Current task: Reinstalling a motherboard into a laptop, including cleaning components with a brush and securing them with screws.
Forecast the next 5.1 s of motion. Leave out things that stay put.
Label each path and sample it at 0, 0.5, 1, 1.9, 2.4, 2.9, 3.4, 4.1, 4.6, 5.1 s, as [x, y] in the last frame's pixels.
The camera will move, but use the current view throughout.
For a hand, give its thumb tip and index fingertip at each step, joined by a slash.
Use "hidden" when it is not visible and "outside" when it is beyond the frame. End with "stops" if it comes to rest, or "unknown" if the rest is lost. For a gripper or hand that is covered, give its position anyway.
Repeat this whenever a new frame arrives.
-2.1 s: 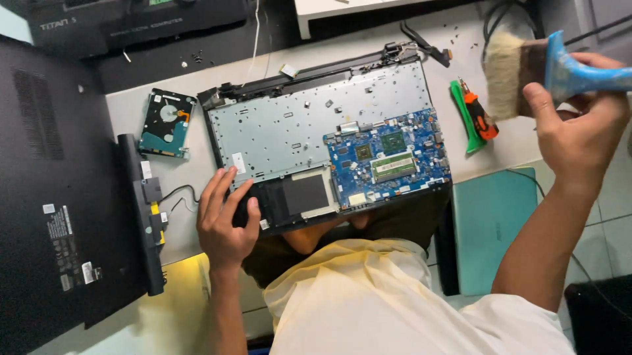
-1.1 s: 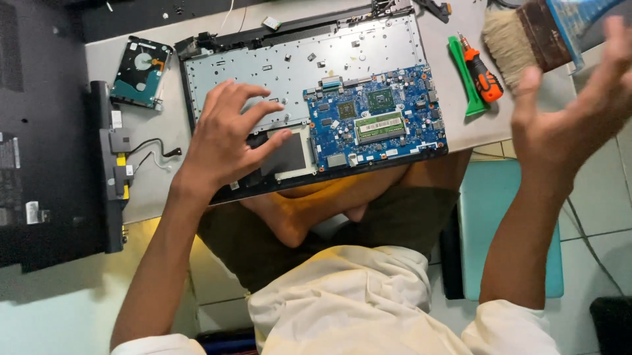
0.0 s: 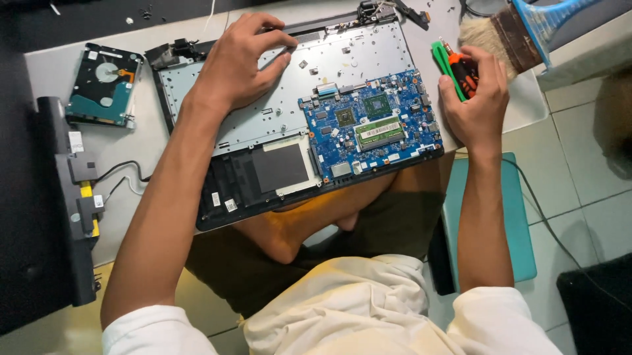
orange and black screwdriver: [462, 72] [460, 76] [459, 75] [449, 59] [449, 59] [449, 59] [449, 59] [449, 59] hidden hidden
left hand: [289, 57]/[293, 45] [280, 40]/[282, 21] [282, 50]/[282, 32] [324, 89]/[312, 79] [322, 81]/[305, 77] [322, 88]/[311, 79] [323, 83]/[308, 77] [321, 81]/[309, 77] [268, 13]/[260, 13] outside
right hand: [446, 77]/[459, 54] [445, 80]/[454, 59] [434, 91]/[447, 79] [403, 101]/[406, 93] [329, 97]/[332, 89] [345, 76]/[337, 64] [332, 82]/[326, 78] [331, 77]/[329, 73] unknown

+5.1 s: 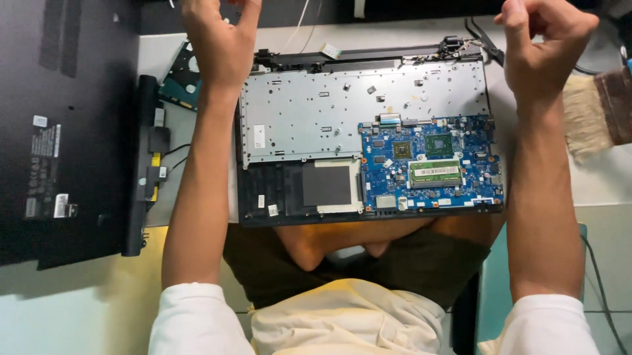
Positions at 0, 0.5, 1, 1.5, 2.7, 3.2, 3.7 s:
thin white wire: [300, 22] [300, 22] outside [336, 15] [269, 15] [293, 12] [316, 16]
left hand: outside/[240, 6] [310, 41]/[304, 44] [300, 20]/[309, 5] [312, 45]/outside [271, 9]/outside [293, 23]/[295, 40] [305, 38]/[317, 35]
right hand: outside/[497, 22] [503, 3]/[492, 25] [496, 7]/[490, 28] [498, 7]/[487, 32] [462, 60]/[461, 62] stops

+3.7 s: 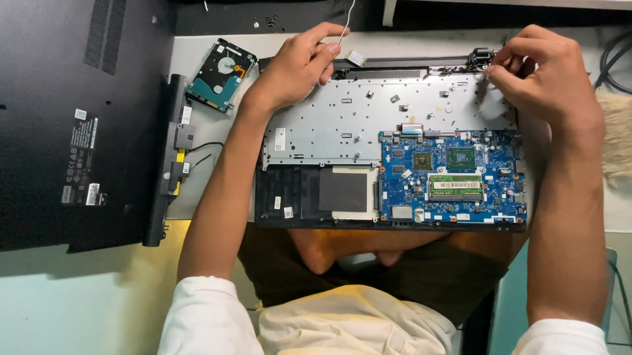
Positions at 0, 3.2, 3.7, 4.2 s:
thin white wire: [347, 23] hidden hidden [363, 53]

